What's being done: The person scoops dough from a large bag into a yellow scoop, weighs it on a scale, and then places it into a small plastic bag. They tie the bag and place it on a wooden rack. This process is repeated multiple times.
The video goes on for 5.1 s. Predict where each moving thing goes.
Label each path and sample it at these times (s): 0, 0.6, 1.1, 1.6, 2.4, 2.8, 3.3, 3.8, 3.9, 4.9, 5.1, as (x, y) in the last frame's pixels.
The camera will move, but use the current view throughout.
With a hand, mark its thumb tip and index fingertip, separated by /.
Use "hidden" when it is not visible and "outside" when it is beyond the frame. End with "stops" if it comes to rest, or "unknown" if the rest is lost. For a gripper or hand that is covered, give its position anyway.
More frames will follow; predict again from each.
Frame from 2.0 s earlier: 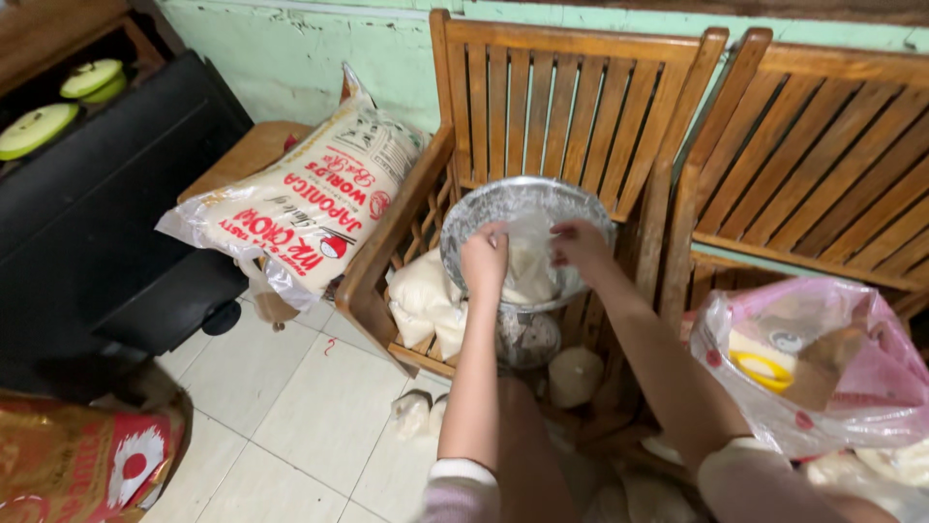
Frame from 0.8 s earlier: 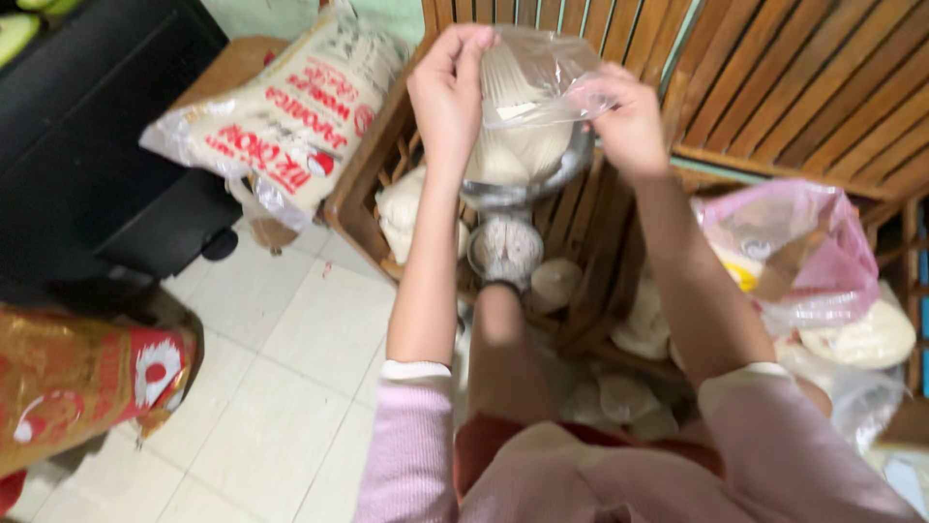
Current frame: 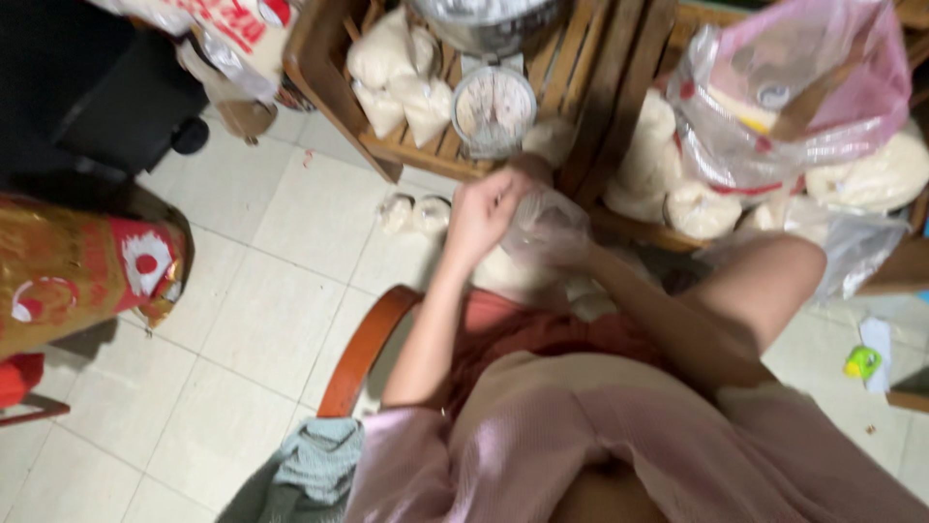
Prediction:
small filled clear plastic bag: (525, 256) (526, 287) (540, 286) (580, 287) (686, 169) (561, 281) (546, 280) (530, 269) (527, 269) (529, 248) (561, 236)
left hand: (511, 190)/(514, 182) (541, 253)/(547, 254) (545, 245)/(542, 250) (541, 266)/(549, 271) (593, 152)/(601, 157) (518, 254)/(516, 252) (528, 268)/(524, 257) (513, 251)/(514, 242) (516, 249)/(517, 240) (526, 247)/(533, 246) (546, 234)/(549, 233)
right hand: (517, 239)/(509, 225) (498, 217)/(493, 214) (512, 267)/(498, 241) (593, 254)/(576, 248) (570, 190)/(555, 201) (547, 252)/(540, 252) (541, 260)/(533, 244) (532, 254)/(529, 247) (533, 249)/(530, 244) (541, 244)/(536, 222) (555, 258)/(543, 218)

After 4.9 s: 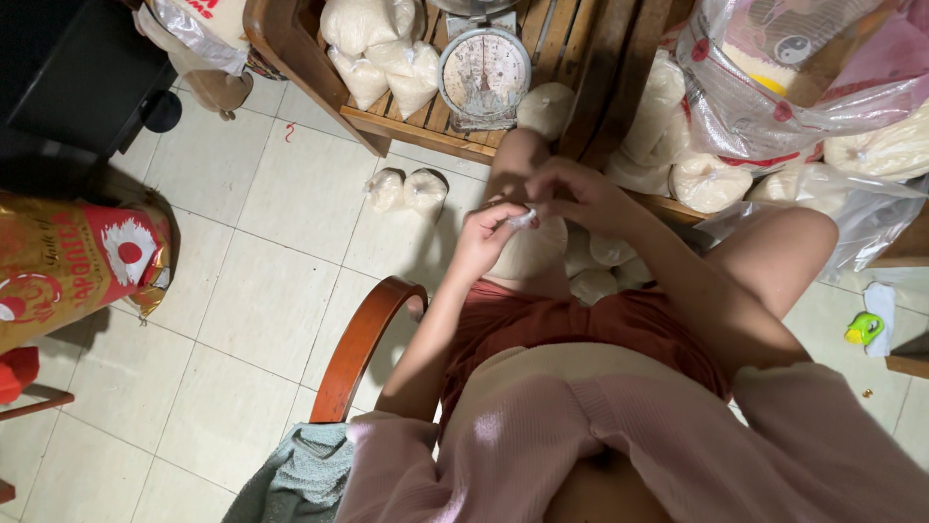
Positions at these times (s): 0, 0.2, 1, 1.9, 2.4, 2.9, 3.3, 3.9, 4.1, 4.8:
small filled clear plastic bag: (525, 248) (564, 229) (637, 216) (611, 183) (710, 146) stops
small clear plastic bag: hidden hidden hidden hidden hidden hidden (863, 100) (769, 126) (786, 121) (807, 71)
bundle of empty clear plastic bags: (859, 215) (859, 215) (859, 215) (859, 215) (859, 215) (862, 185) (863, 186) (815, 195) (815, 191) (826, 202)
left hand: (524, 220)/(531, 219) (545, 207)/(548, 205) (583, 229)/(586, 230) (556, 228)/(552, 225) (682, 219)/(685, 211) (865, 139)/(869, 139) (874, 11)/(877, 5) (775, 43)/outside (815, 51)/(805, 2) outside
right hand: (540, 217)/(533, 193) (556, 230)/(541, 187) (585, 233)/(586, 229) (579, 232)/(577, 232) (694, 204)/(693, 182) (856, 167)/(878, 149) outside (847, 160)/(883, 130) (852, 154)/(882, 128) (868, 146)/(866, 149)

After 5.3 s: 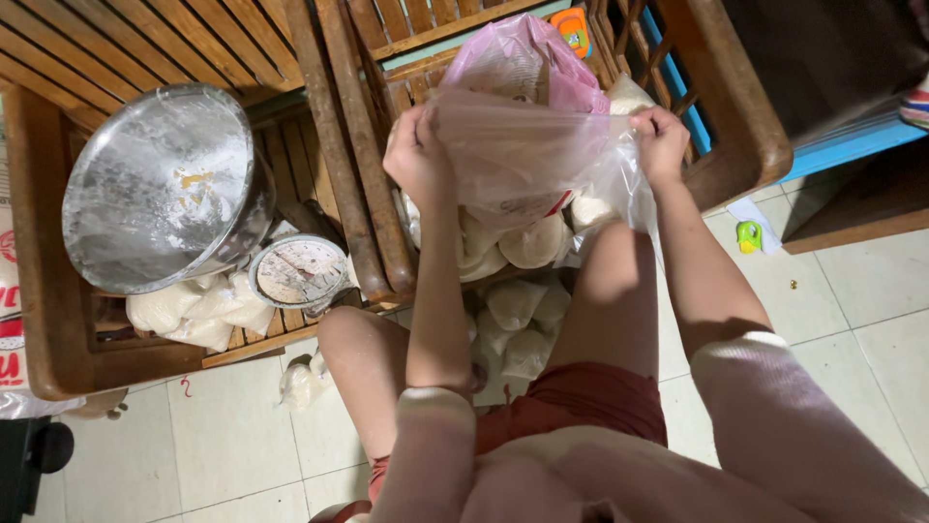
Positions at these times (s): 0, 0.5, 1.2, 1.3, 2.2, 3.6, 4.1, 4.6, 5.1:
small clear plastic bag: (523, 148) (518, 141) (519, 132) (507, 124) (476, 175) (464, 132) (400, 39) (435, 93) (450, 25)
bundle of empty clear plastic bags: (627, 182) (641, 161) (636, 164) (635, 154) (673, 128) (646, 125) stops
yellow scoop: (521, 143) (521, 143) (521, 143) (521, 143) (521, 143) (521, 143) (521, 143) (524, 139) (543, 111)
left hand: (423, 113)/(427, 107) (415, 135)/(417, 125) (424, 118)/(428, 104) (396, 117)/(402, 104) (433, 148)/(435, 140) (414, 146)/(412, 128) (430, 102)/(411, 97) (467, 133)/(450, 103) (447, 118)/(441, 70)
right hand: (633, 119)/(641, 121) (625, 65)/(630, 66) (640, 60)/(630, 63) (620, 69)/(625, 71) (637, 63)/(648, 52) (516, 133)/(508, 109) (507, 155)/(499, 146) (483, 156)/(478, 150) (558, 147)/(556, 140)

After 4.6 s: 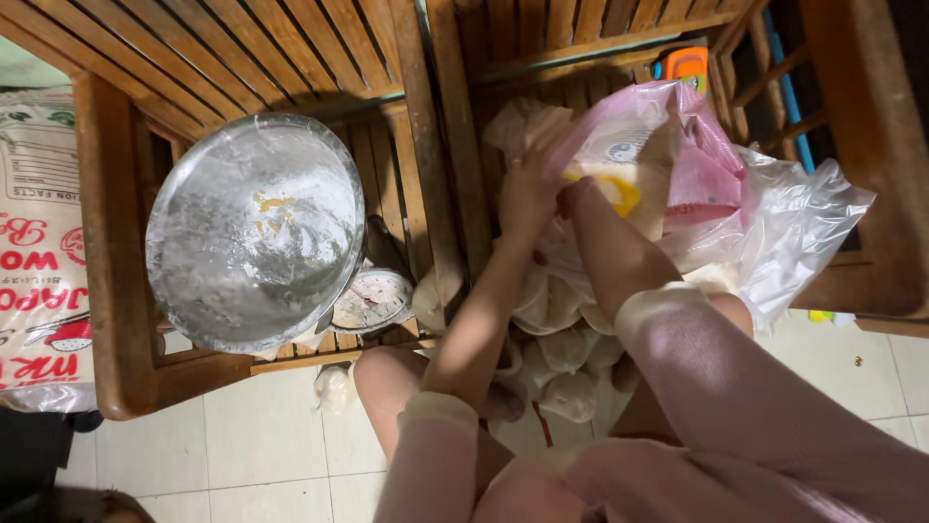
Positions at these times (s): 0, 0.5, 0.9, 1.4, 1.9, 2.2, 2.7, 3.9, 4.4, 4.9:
small clear plastic bag: (523, 128) (567, 69) (525, 104) (512, 123) (625, 209) (620, 196) (572, 201) (587, 211) (576, 213) (583, 228)
yellow scoop: (613, 193) (642, 169) (618, 225) (649, 283) outside outside (702, 323) (670, 300) (696, 338) (630, 226)
large pink plastic bag: (639, 174) (641, 181) (632, 201) (635, 204) (610, 205) stops
left hand: (551, 178)/(538, 142) (539, 171)/(545, 120) (536, 201)/(534, 139) (554, 165)/(559, 130) (640, 204)/(644, 120) (645, 199)/(649, 123) (551, 214)/(545, 177) (573, 225)/(550, 174) (572, 239)/(565, 202) (559, 244)/(578, 191)
right hand: (547, 179)/(542, 172) (633, 186)/(632, 176) (611, 225)/(607, 219) (642, 207)/(630, 199) (720, 193)/(705, 195) (671, 207)/(663, 193) (638, 196)/(636, 173) (651, 205)/(637, 195) (623, 218)/(619, 198) (604, 220)/(610, 218)

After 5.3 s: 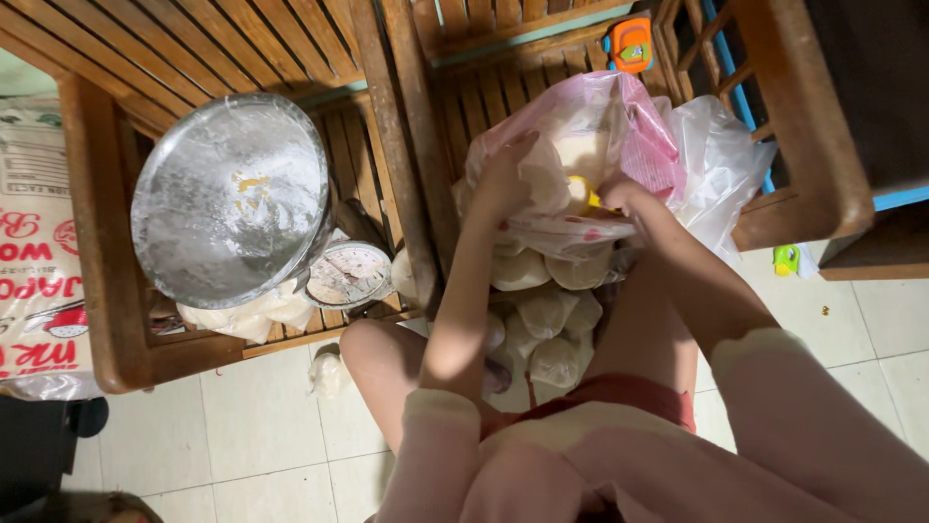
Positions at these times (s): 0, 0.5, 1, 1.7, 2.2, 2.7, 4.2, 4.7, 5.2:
small clear plastic bag: (543, 177) (551, 169) (552, 174) (537, 184) (545, 186) (551, 181) (493, 114) (182, 209) (229, 215)
yellow scoop: (579, 190) (593, 128) (569, 129) (574, 137) (577, 143) (557, 146) (573, 178) stops
left hand: (525, 189)/(536, 133) (542, 186)/(536, 127) (548, 193)/(531, 153) (524, 201)/(527, 145) (541, 186)/(533, 128) (552, 168)/(530, 117) (449, 122)/(444, 32) (136, 232)/(63, 151) (178, 230)/(149, 181)
right hand: (598, 199)/(592, 195) (629, 164)/(625, 151) (596, 170)/(582, 147) (562, 194)/(551, 190) (615, 161)/(603, 158) (592, 196)/(583, 176) outside (195, 100)/(172, 93) (232, 131)/(215, 151)

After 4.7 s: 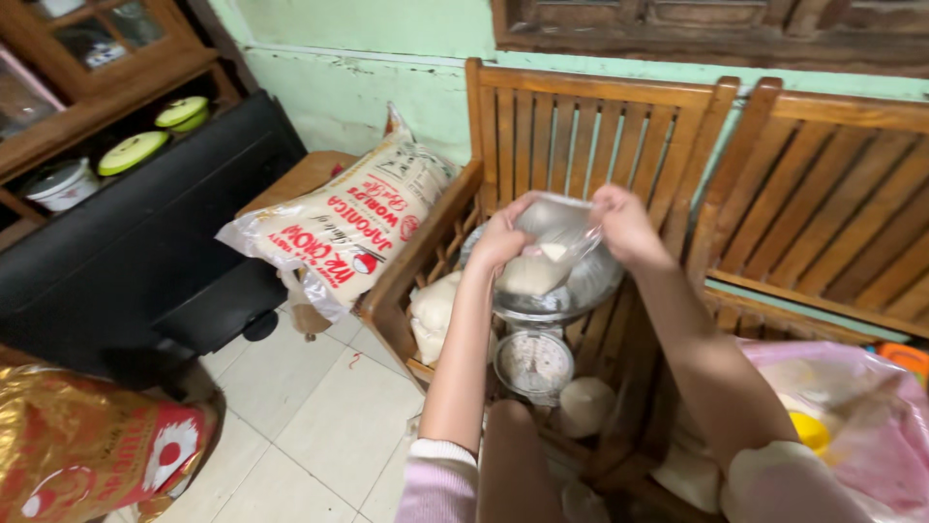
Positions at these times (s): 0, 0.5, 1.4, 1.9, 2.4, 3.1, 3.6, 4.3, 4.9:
small clear plastic bag: (546, 250) (529, 274) (532, 264) (532, 264) (532, 264) (532, 264) (532, 264) (527, 267) (538, 287)
yellow scoop: (807, 431) (807, 431) (807, 431) (779, 420) (767, 403) (775, 411) (731, 396) (783, 308) (532, 240)
large pink plastic bag: (835, 429) (835, 429) (835, 429) (803, 399) (809, 393) (809, 389) (811, 394) (802, 392) (802, 392)
left hand: (530, 243)/(539, 195) (498, 261)/(511, 231) (639, 269)/(660, 247) (722, 376)/(729, 353) (731, 379)/(739, 356) (731, 383)/(738, 365) (729, 380)/(744, 360) (591, 263)/(602, 241) (523, 265)/(504, 233)
right hand: (593, 213)/(592, 204) (573, 238)/(556, 240) (719, 287)/(714, 280) (752, 432)/(761, 432) (751, 405)/(759, 411) (770, 426)/(801, 434) (737, 391)/(733, 385) (822, 341)/(817, 318) (558, 245)/(554, 231)

